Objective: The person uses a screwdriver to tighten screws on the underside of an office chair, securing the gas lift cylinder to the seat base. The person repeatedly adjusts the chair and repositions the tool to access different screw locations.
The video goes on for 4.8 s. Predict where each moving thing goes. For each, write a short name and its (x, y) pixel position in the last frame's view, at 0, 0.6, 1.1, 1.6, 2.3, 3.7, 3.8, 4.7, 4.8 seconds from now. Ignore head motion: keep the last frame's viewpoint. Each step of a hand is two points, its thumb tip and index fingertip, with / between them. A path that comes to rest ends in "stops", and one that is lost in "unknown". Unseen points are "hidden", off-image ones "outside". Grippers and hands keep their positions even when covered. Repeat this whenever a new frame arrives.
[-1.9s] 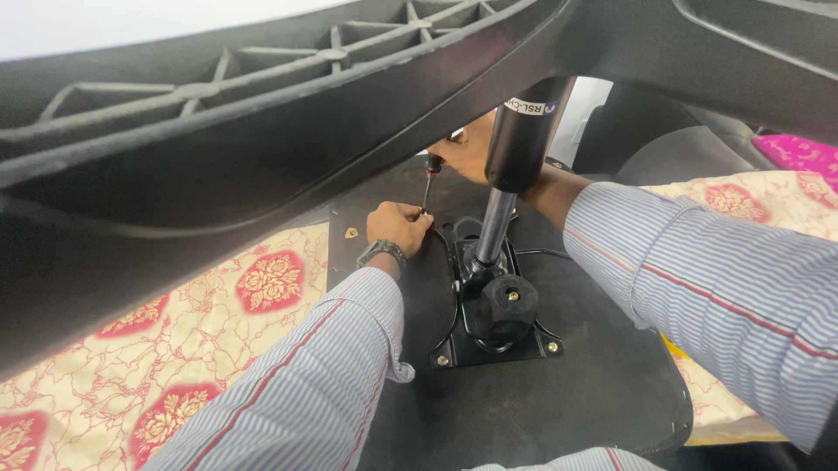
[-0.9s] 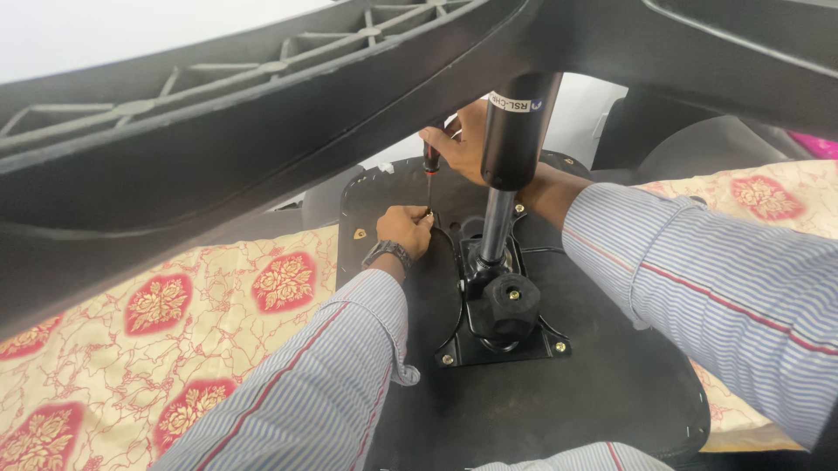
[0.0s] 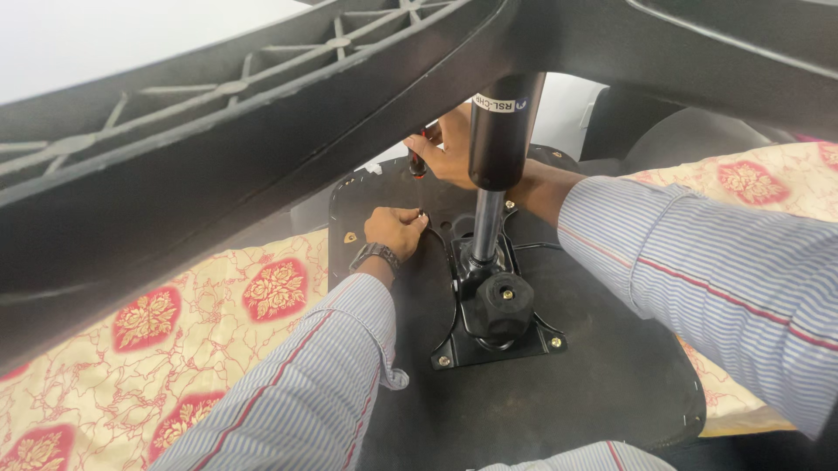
right hand: (405, 141)/(413, 130) (399, 148)/(404, 136) (402, 152)/(408, 138) (398, 147)/(400, 131) (396, 150)/(401, 139) (395, 136)/(398, 136) (394, 135)/(397, 135) (391, 134)/(395, 144) (391, 132)/(393, 133)

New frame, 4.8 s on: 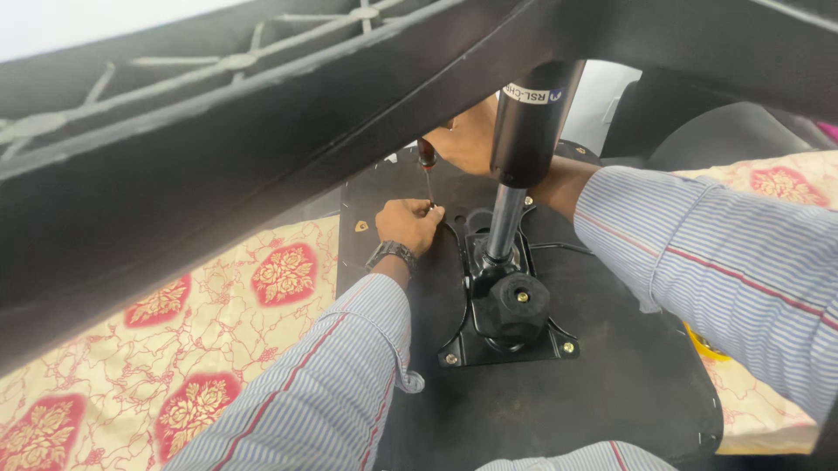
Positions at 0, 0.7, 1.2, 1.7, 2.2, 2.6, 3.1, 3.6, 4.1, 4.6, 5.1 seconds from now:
red and black screwdriver: (427, 158) (428, 160) (423, 164) (430, 165) (433, 168) (432, 166) (433, 168) (440, 164) (436, 165) (437, 165) (443, 130)
left hand: (439, 209)/(426, 202) (435, 222)/(423, 202) (444, 243)/(421, 208) (451, 249)/(435, 212) (448, 246)/(439, 214) (448, 249)/(441, 215) (447, 247)/(438, 214) (449, 250)/(437, 216) (448, 254)/(437, 220) (448, 251)/(436, 218) (454, 177)/(432, 144)
right hand: (410, 121)/(412, 123) (415, 130)/(422, 95) (409, 140)/(421, 105) (413, 144)/(424, 104) (422, 153)/(427, 116) (418, 157)/(417, 113) (419, 149)/(430, 110) (429, 136)/(445, 105) (426, 141)/(438, 106) (426, 149)/(444, 105) (427, 143)/(447, 99)

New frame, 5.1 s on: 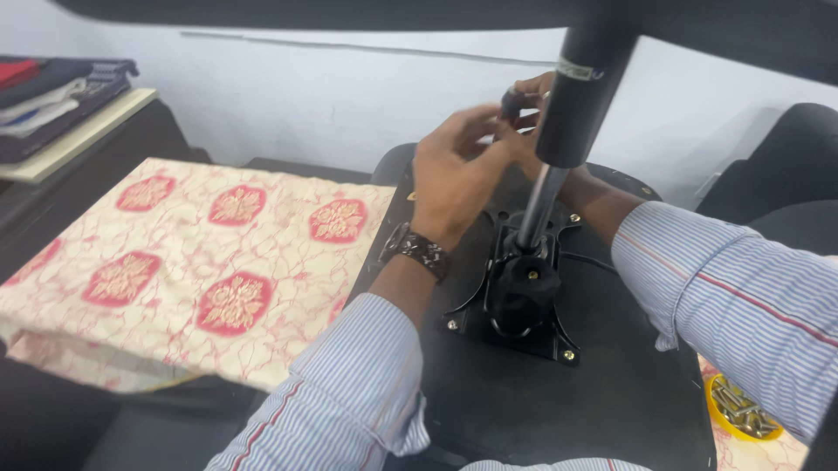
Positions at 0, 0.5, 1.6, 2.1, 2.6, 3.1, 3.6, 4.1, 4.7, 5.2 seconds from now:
red and black screwdriver: (508, 115) (494, 155) (502, 145) (496, 131) (508, 126) (496, 136) stops
left hand: (503, 147)/(493, 118) (625, 103)/(584, 63) (633, 110)/(605, 66) (514, 130)/(504, 92) (516, 120)/(526, 83) (516, 128)/(500, 108) (520, 146)/(506, 126) (509, 151)/(495, 137) (510, 152)/(498, 131) (510, 148)/(496, 127)
right hand: (491, 123)/(519, 88) (507, 126)/(531, 94) (519, 105)/(531, 85) (515, 91)/(513, 94) (616, 178)/(609, 154) (575, 212)/(588, 192) (539, 205)/(558, 195) (535, 134)/(558, 167) (523, 154)/(542, 174) (527, 143)/(548, 164)

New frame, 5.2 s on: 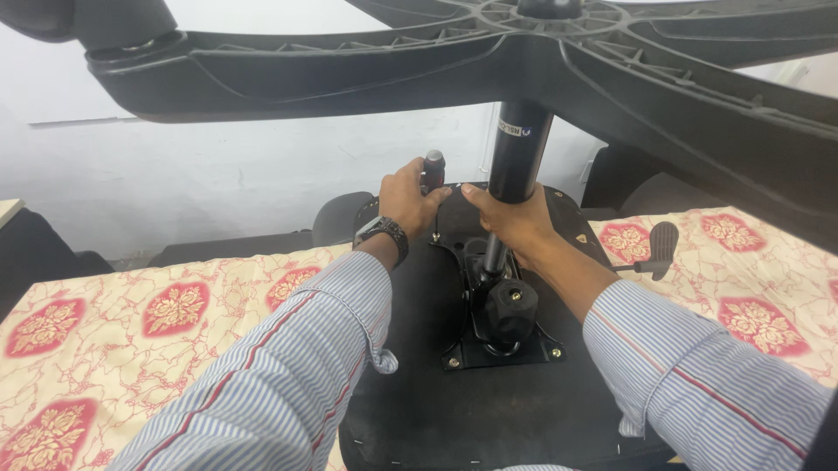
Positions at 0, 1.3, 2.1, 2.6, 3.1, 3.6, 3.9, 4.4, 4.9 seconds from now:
left hand: (447, 192)/(429, 174) (452, 184)/(442, 169) (445, 194)/(436, 180) (447, 187)/(438, 174) (447, 185)/(436, 179) (421, 246)/(422, 222) (434, 270)/(421, 236) (437, 273)/(429, 242) (435, 269)/(430, 242)
right hand: (465, 188)/(487, 204) (433, 142)/(438, 152) (432, 154)/(436, 134) (434, 147)/(429, 142) (434, 147)/(427, 145) (429, 146)/(433, 140) (434, 154)/(436, 134) (434, 158)/(447, 136) (438, 156)/(450, 135)

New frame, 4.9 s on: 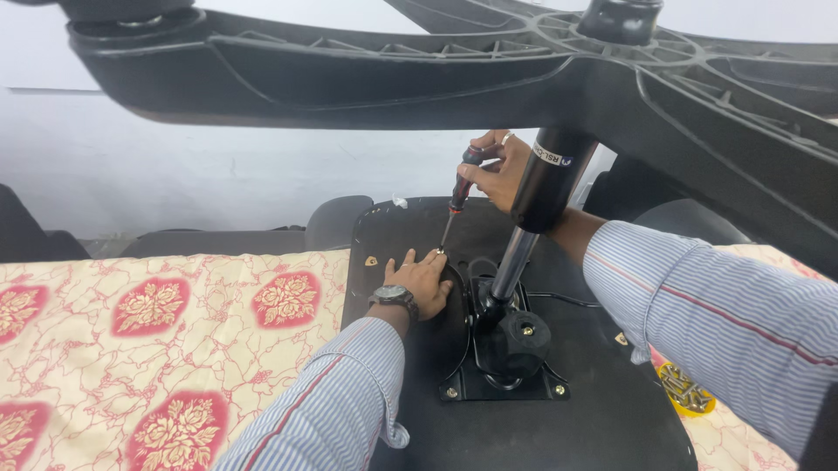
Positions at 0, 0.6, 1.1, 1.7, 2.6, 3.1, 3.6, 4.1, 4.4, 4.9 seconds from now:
right hand: (465, 168)/(479, 147) (451, 181)/(467, 149) (453, 190)/(469, 161) (457, 189)/(469, 157) (466, 178)/(481, 154) (469, 180)/(482, 155) (460, 188)/(467, 156) (451, 190)/(447, 158) (454, 190)/(453, 162) (457, 190)/(468, 156)

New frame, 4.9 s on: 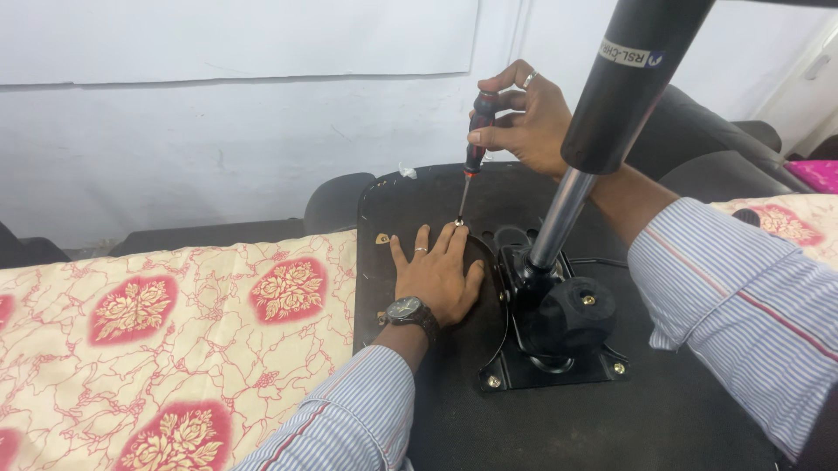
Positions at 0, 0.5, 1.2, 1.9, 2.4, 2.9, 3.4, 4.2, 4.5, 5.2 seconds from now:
right hand: (478, 135)/(488, 91) (473, 143)/(485, 100) (471, 122)/(476, 93) (476, 145)/(491, 116) (473, 138)/(468, 115) (486, 132)/(482, 96) (490, 132)/(487, 91) (483, 146)/(471, 108) (474, 147)/(471, 122) (474, 144)/(472, 117)

